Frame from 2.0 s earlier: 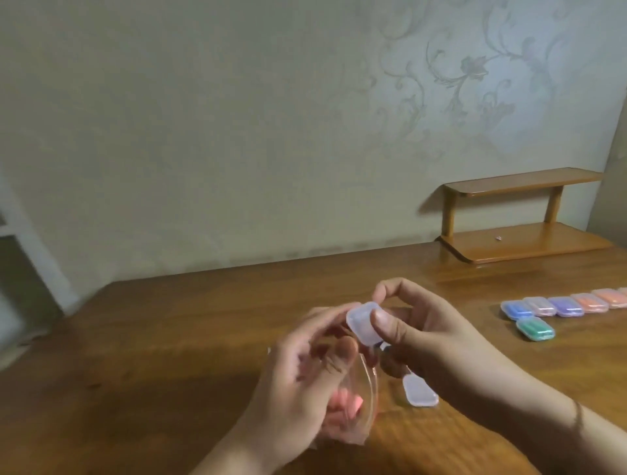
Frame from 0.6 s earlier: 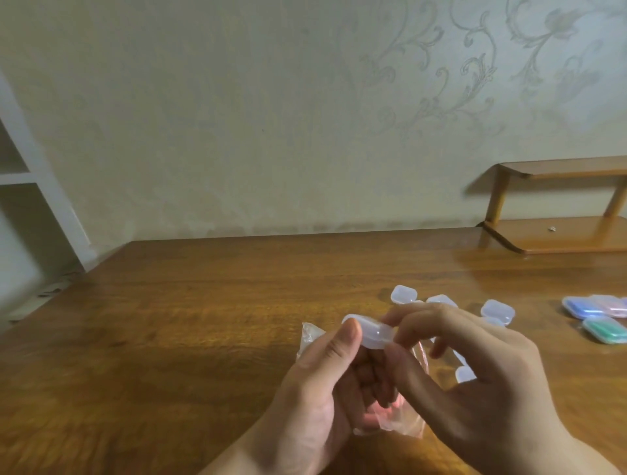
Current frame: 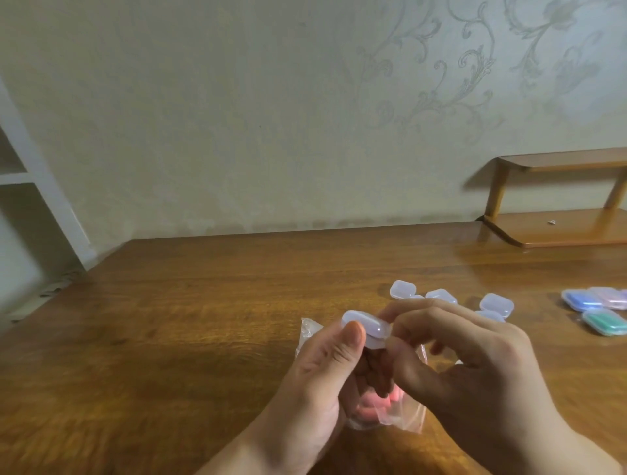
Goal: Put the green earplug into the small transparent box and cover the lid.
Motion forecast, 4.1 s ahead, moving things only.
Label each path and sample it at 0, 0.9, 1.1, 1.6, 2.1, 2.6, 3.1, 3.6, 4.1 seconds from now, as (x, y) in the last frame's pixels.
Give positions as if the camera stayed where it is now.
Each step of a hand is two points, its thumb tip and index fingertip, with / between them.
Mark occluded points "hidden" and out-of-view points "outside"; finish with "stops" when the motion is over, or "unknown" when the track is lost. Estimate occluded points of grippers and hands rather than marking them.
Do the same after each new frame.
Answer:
small transparent box: (366, 328) (387, 365) (328, 301) (285, 301) (287, 306) (289, 305) (291, 306) (310, 306) (339, 318)
green earplug: hidden hidden hidden hidden hidden hidden hidden (434, 279) (406, 315)
clear zip bag of earplugs: (382, 402) (382, 402) (382, 402) (382, 402) (342, 381) (341, 385) (344, 385) (354, 388) (354, 388)
left hand: (372, 323)/(400, 342) (379, 326)/(422, 345) (314, 286)/(355, 292) (277, 283)/(308, 283) (276, 286)/(311, 288) (279, 284)/(314, 288) (280, 286)/(315, 288) (296, 277)/(336, 284) (323, 302)/(369, 303)
right hand: (388, 340)/(396, 350) (401, 306)/(389, 317) (421, 288)/(414, 294) (371, 396)/(383, 392) (362, 378)/(370, 385) (349, 385)/(366, 388) (345, 397)/(347, 371) (423, 290)/(421, 267) (396, 331)/(416, 313)

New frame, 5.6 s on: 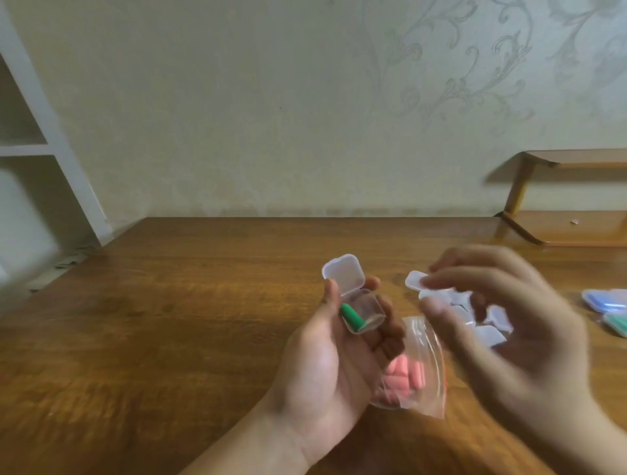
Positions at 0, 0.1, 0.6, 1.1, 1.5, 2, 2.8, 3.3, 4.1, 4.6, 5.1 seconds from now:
small transparent box: (357, 299) (335, 290) (307, 285) (324, 286) (320, 290) (323, 288) (366, 307) (377, 313) (370, 322) (411, 297) (432, 313)
green earplug: (353, 316) (332, 305) (307, 299) (323, 301) (318, 305) (325, 299) (363, 323) (364, 325) (363, 324) (405, 297) (428, 313)
green earplug: hidden hidden hidden hidden hidden (425, 330) (391, 313) (380, 322) (377, 324) (418, 298) (440, 314)
clear zip bag of earplugs: (409, 372) (409, 372) (370, 368) (374, 370) (371, 379) (400, 384) stops
left hand: (338, 279)/(384, 287) (319, 268)/(364, 273) (293, 268)/(327, 268) (311, 268)/(345, 268) (308, 274)/(342, 272) (333, 281)/(350, 269) (378, 296)/(407, 295) (364, 277)/(427, 304) (363, 283)/(413, 288) (407, 318)/(398, 272) (419, 328)/(420, 291)
right hand: (422, 298)/(418, 292) (462, 280)/(457, 289) (375, 379)/(383, 374) (350, 382)/(351, 360) (345, 381)/(342, 353) (419, 348)/(419, 324) (399, 331)/(391, 323) (391, 340)/(377, 333) (398, 318)/(371, 325) (424, 304)/(431, 265) (429, 306)/(422, 296)

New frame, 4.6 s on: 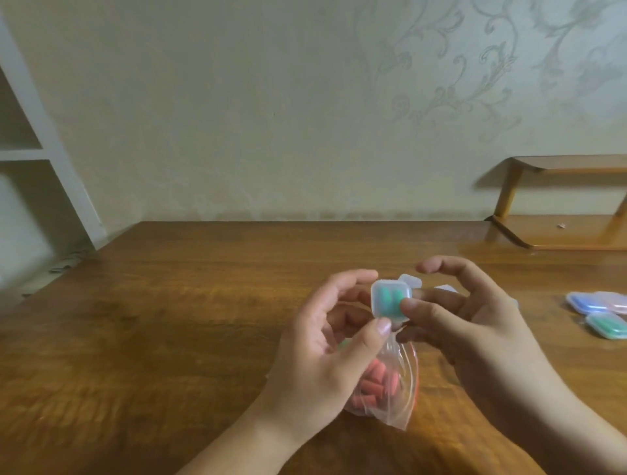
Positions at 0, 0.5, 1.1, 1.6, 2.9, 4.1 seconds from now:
small transparent box: (391, 301) (423, 318) outside outside outside outside
small transparent box: (444, 321) (444, 321) (444, 321) (444, 321) (444, 321) (379, 328)
green earplug: (386, 301) (418, 318) outside outside outside outside
green earplug: (398, 302) (431, 319) outside outside outside outside
left hand: (390, 320)/(382, 276) (403, 330)/(403, 295) outside/(617, 316) outside/(621, 310) (346, 380)/(336, 295) (395, 339)/(386, 313)
right hand: (407, 307)/(415, 269) (412, 309)/(407, 300) outside outside (425, 320)/(442, 292) (362, 363)/(375, 324)

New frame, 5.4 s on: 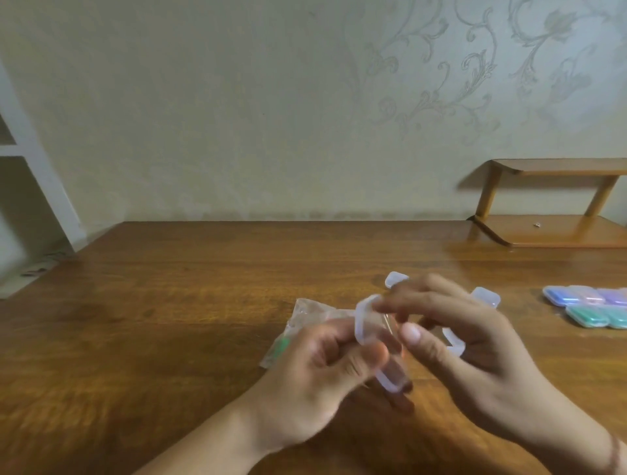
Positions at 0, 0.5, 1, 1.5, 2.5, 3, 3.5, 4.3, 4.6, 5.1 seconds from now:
small transparent box: (380, 343) (271, 290) (281, 296) (286, 290) (269, 277) (277, 279) (281, 282) (279, 282) (302, 291) (325, 309)
green earplug: hidden hidden hidden (385, 306) (263, 292) (276, 295) (279, 297) (273, 297) (291, 304) (311, 327)
green earplug: hidden hidden hidden hidden hidden hidden hidden (417, 305) (390, 287) (330, 313)
left hand: (385, 342)/(400, 359) (273, 265)/(291, 280) (275, 268)/(298, 287) (278, 262)/(306, 282) (276, 261)/(289, 259) (284, 263)/(286, 258) (286, 265)/(292, 262) (282, 265)/(297, 267) (295, 261)/(325, 276) (305, 275)/(360, 310)
right hand: (402, 321)/(376, 309) (378, 342)/(383, 368) (319, 348)/(337, 336) (392, 305)/(381, 306) (388, 319)/(377, 329) (367, 331)/(370, 335) (349, 333)/(347, 310) (413, 318)/(409, 308) (388, 313)/(388, 288) (327, 329)/(336, 318)

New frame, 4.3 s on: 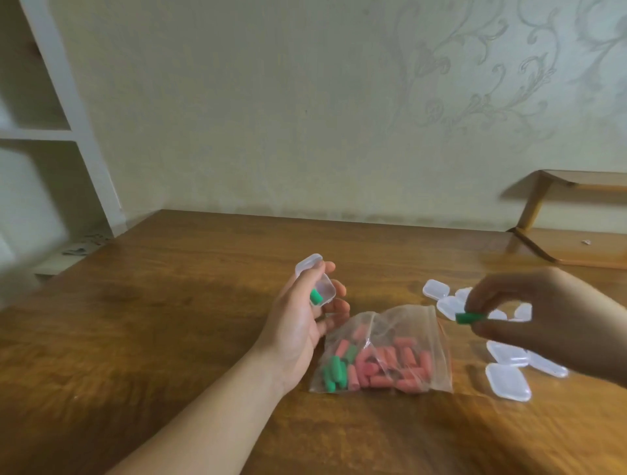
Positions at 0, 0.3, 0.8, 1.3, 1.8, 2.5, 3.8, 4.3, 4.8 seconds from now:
small transparent box: (316, 281) (343, 292) (367, 314) (371, 322) (381, 324) (456, 293) outside hidden hidden
small transparent box: (508, 382) (508, 382) (508, 382) (508, 382) (508, 382) (508, 382) (508, 382) (508, 382) (473, 345)
green earplug: (315, 296) (339, 305) (362, 330) (364, 335) (374, 326) (447, 296) outside hidden hidden
green earplug: (469, 317) (450, 296) (383, 318) (376, 328) (385, 322) (460, 292) hidden hidden hidden
left hand: (328, 264)/(341, 268) (348, 262)/(372, 279) (357, 277)/(416, 318) (370, 287)/(410, 315) (400, 343)/(378, 257) (473, 323)/(462, 274) outside outside (388, 369)/(395, 364)
right hand: (463, 331)/(462, 320) (446, 324)/(448, 298) (380, 334)/(390, 324) (393, 309)/(395, 322) (393, 319)/(394, 297) (464, 291)/(472, 288) outside outside (477, 378)/(447, 333)

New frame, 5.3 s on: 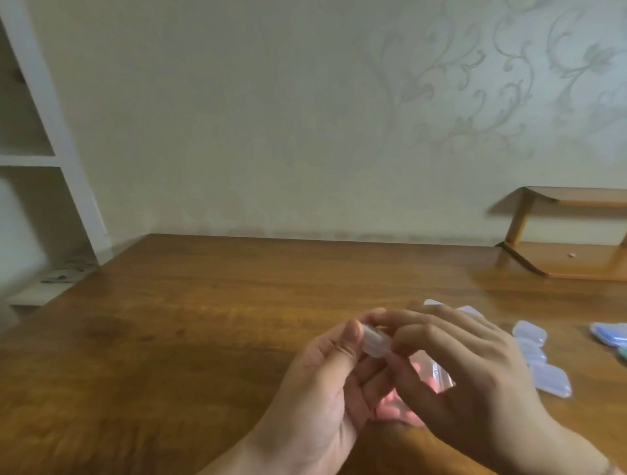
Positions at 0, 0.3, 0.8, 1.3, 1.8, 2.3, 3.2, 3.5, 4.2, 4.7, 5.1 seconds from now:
small transparent box: (374, 340) (375, 343) (322, 303) (307, 333) (315, 336) (319, 331) (361, 357) (361, 358) (345, 352) (341, 351) (337, 349)
green earplug: hidden hidden hidden hidden hidden (489, 380) (363, 372) (358, 378) (350, 363) (346, 362) (342, 359)
clear zip bag of earplugs: (407, 394) (407, 394) (407, 394) (372, 387) (371, 390) (441, 380) (488, 374) (488, 374) (434, 385) (408, 385) (424, 383)
left hand: (367, 329)/(407, 329) (390, 349)/(400, 316) (331, 303)/(330, 266) (324, 322)/(325, 309) (324, 314)/(329, 304) (321, 308)/(335, 299) (361, 324)/(408, 345) (365, 326)/(411, 342) (343, 316)/(379, 333) (338, 316)/(373, 332) (326, 312)/(369, 330)
right hand: (387, 347)/(395, 351) (391, 350)/(397, 356) (462, 294)/(455, 303) (385, 373)/(377, 354) (360, 406)/(354, 331) (498, 386)/(480, 365) (365, 405)/(364, 375) (363, 408)/(361, 393) (441, 385)/(434, 387) (396, 393)/(426, 407) (451, 375)/(451, 372)

